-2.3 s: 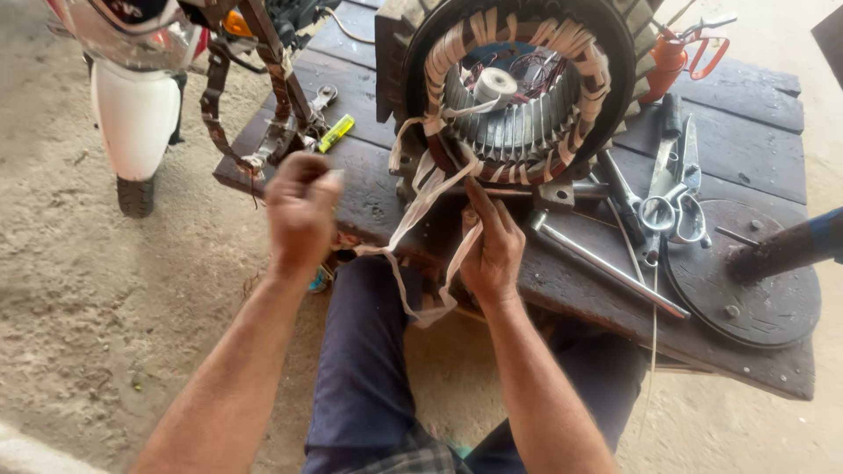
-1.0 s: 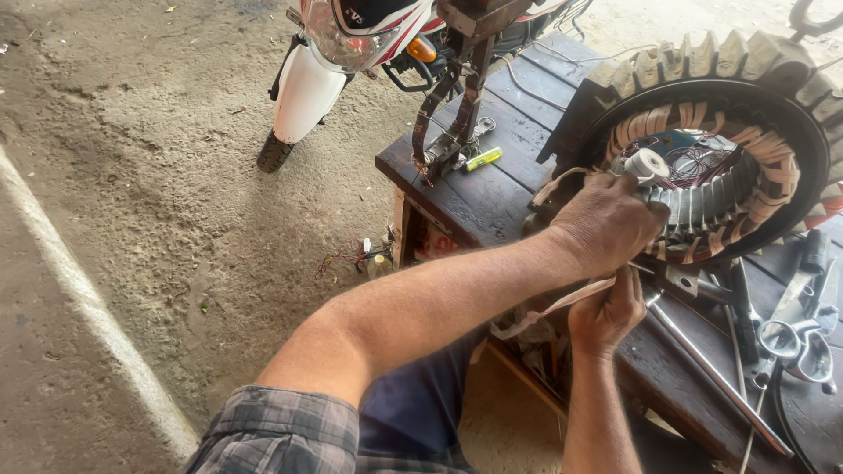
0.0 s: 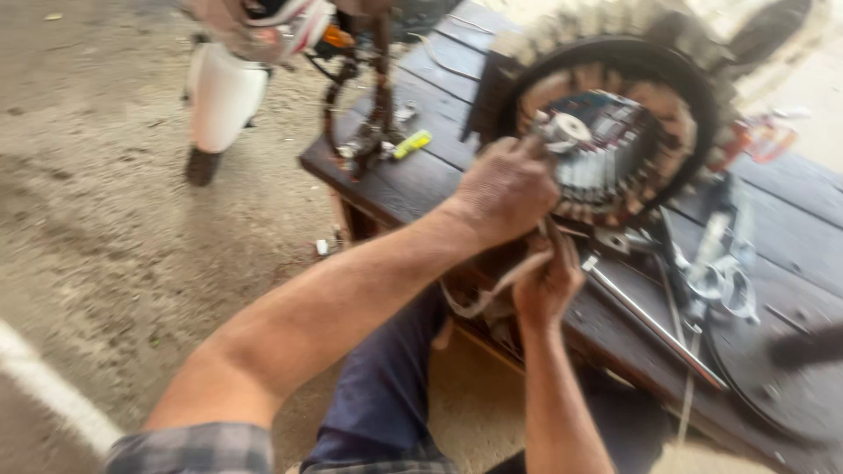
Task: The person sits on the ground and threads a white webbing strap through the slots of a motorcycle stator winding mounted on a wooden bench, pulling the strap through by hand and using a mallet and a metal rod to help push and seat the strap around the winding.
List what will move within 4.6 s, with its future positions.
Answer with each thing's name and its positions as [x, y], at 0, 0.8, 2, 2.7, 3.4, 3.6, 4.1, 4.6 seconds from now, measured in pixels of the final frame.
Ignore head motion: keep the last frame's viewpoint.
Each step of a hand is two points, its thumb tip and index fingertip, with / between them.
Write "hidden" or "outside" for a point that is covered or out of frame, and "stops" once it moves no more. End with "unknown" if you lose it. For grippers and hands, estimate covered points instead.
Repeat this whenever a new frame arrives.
white webbing strap: [507, 280] [483, 273] [496, 276] [440, 203] [511, 190] [513, 187] [489, 192] [486, 193]
left hand: [537, 196]/[526, 192] [526, 200]/[528, 172] [513, 196]/[503, 199] [373, 176]/[359, 173] [493, 210]/[493, 199] [495, 203]/[495, 194] [504, 226]/[518, 228] [509, 252]/[517, 231]
right hand: [544, 235]/[546, 213] [545, 233]/[544, 211] [543, 236]/[543, 213] [543, 238]/[543, 214] [516, 233]/[525, 222] [513, 239]/[519, 227] [498, 271]/[505, 261] [500, 280]/[508, 274]

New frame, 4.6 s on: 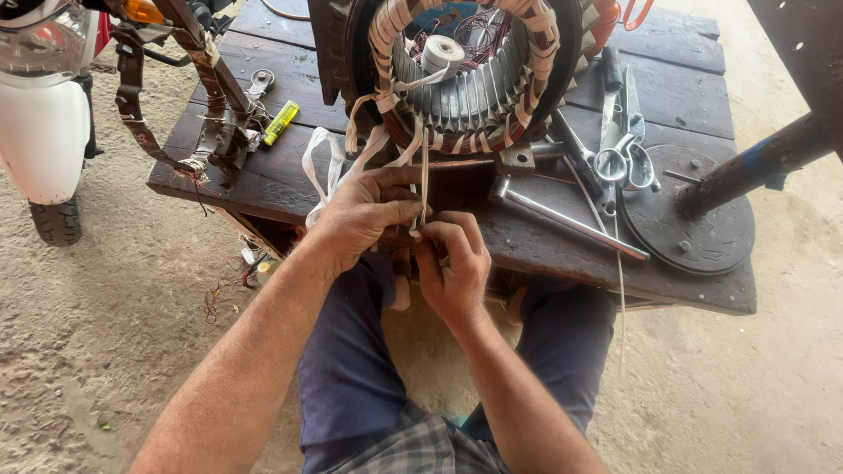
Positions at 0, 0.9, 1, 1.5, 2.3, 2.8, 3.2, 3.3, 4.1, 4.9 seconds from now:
white webbing strap: [374, 150] [369, 153] [369, 154] [369, 153] [370, 151] [371, 149] [414, 195] [417, 196] [410, 169] [403, 152]
left hand: [421, 204]/[423, 178] [419, 220]/[409, 212] [417, 221]/[405, 214] [405, 198]/[413, 204] [405, 204]/[408, 208] [408, 202]/[406, 202] [401, 185]/[406, 192] [403, 172]/[410, 177] [405, 164]/[410, 166] [393, 167]/[398, 173]
right hand: [422, 235]/[426, 228] [420, 185]/[408, 184] [423, 188]/[411, 186] [426, 191]/[412, 188] [422, 192]/[413, 196] [423, 191]/[418, 169] [432, 194]/[430, 183] [433, 196]/[431, 185] [430, 153]/[435, 149] [420, 165]/[421, 149]

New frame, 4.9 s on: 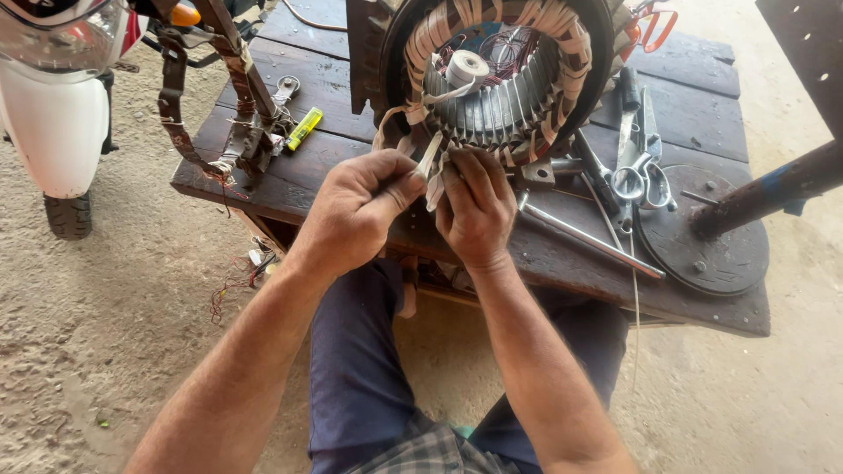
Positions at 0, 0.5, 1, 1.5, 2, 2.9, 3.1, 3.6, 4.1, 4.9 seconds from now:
white webbing strap: [429, 165] [356, 224] [367, 241] [358, 236] [333, 244] [331, 242] [329, 241] [313, 246] [294, 256] [307, 235]
steel L-shaped socket wrench: [589, 240] [589, 240] [589, 240] [589, 240] [549, 249] [508, 177] [503, 150] [485, 207] [481, 247] [588, 134]
left hand: [420, 180]/[424, 185] [468, 328]/[456, 332] [459, 356]/[422, 357] [420, 361]/[393, 366] [415, 374]/[387, 377] [417, 370]/[391, 376] [414, 372]/[387, 377] [383, 333]/[364, 348] [405, 356]/[384, 359] [297, 304]/[312, 329]
right hand: [443, 177]/[446, 161] [438, 173]/[443, 159] [429, 163]/[460, 134] [450, 177]/[474, 154] [539, 238]/[540, 237] [493, 163]/[481, 178] [492, 152]/[474, 174] [476, 207]/[486, 224] [454, 239]/[459, 234] [515, 207]/[533, 195]

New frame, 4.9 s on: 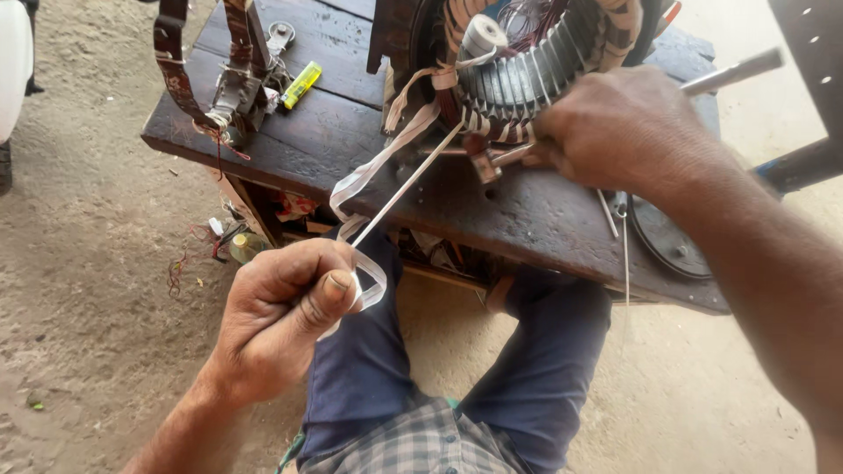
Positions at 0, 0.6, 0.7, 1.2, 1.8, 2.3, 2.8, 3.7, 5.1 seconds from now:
white webbing strap: [346, 204] [346, 197] [346, 202] [354, 213] [351, 214] [351, 207] [366, 208] [365, 270] [357, 302]
steel L-shaped socket wrench: [619, 116] [563, 176] [554, 196] [483, 203] [486, 212] [492, 203] [564, 231] [614, 233] [609, 236]
left hand: [341, 281]/[347, 308] [403, 337]/[377, 351] [412, 345]/[382, 356] [438, 362]/[400, 370] [439, 379]/[406, 382] [427, 362]/[394, 369] [455, 369]/[419, 374] [500, 406]/[478, 397] [416, 390]/[410, 399]
right hand: [537, 186]/[551, 175] [514, 196]/[524, 204] [513, 207]/[526, 211] [502, 202]/[467, 209] [482, 199]/[442, 211] [524, 166]/[485, 192] [549, 220]/[518, 235] [570, 208]/[584, 206] [424, 269]/[427, 245]

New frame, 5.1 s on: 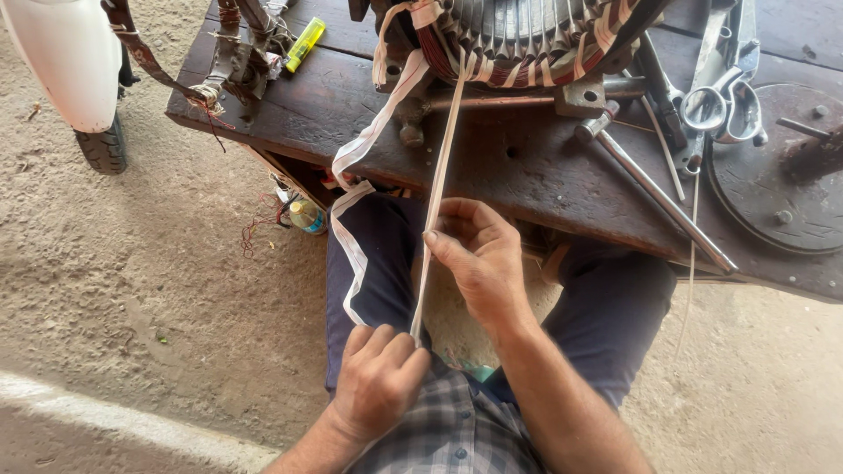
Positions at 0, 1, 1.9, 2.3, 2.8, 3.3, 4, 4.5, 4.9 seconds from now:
white webbing strap: [358, 270] [426, 307] [422, 272] [430, 237] [433, 237] [432, 239] [440, 261] [362, 261] [351, 261]
left hand: [421, 361]/[413, 369] [437, 175]/[444, 176] [426, 177]/[428, 181] [431, 175]/[434, 177] [452, 151]/[451, 154] [419, 96]/[422, 81] [457, 29]/[445, 29] [350, 55]/[330, 57] [453, 29]/[418, 14]
right hand: [429, 237]/[435, 210] [444, 235]/[460, 217] [474, 118]/[483, 107] [456, 122]/[466, 124] [471, 92]/[476, 86] [465, 91]/[475, 91] [485, 82]/[489, 87] [478, 73]/[487, 76] [481, 70]/[491, 72]

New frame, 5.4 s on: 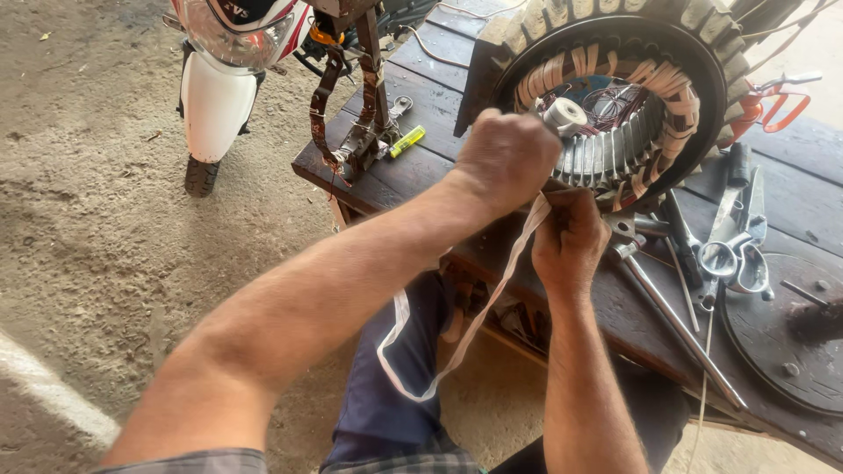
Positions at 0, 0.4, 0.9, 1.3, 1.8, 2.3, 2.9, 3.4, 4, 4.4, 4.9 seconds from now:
white webbing strap: [400, 323] [459, 299] [460, 287] [473, 256] [473, 257] [464, 271] [466, 265] [356, 257] [398, 272] [431, 264] [441, 250]
left hand: [543, 143]/[532, 156] [449, 158]/[440, 144] [445, 142]/[453, 137] [430, 164]/[403, 151] [519, 145]/[508, 149] [151, 188]/[170, 210] [509, 178]/[496, 176] [153, 329]/[173, 339] [89, 350]/[140, 348] [431, 227]/[439, 211] [461, 210]/[469, 224]
right hand: [545, 198]/[549, 198] [542, 198]/[550, 200] [542, 197]/[548, 199] [542, 194]/[550, 199] [545, 192]/[551, 197] [546, 192]/[550, 198] [541, 208]/[536, 192] [505, 200]/[508, 187] [462, 220]/[486, 195] [387, 318]/[382, 303] [553, 233]/[571, 223]

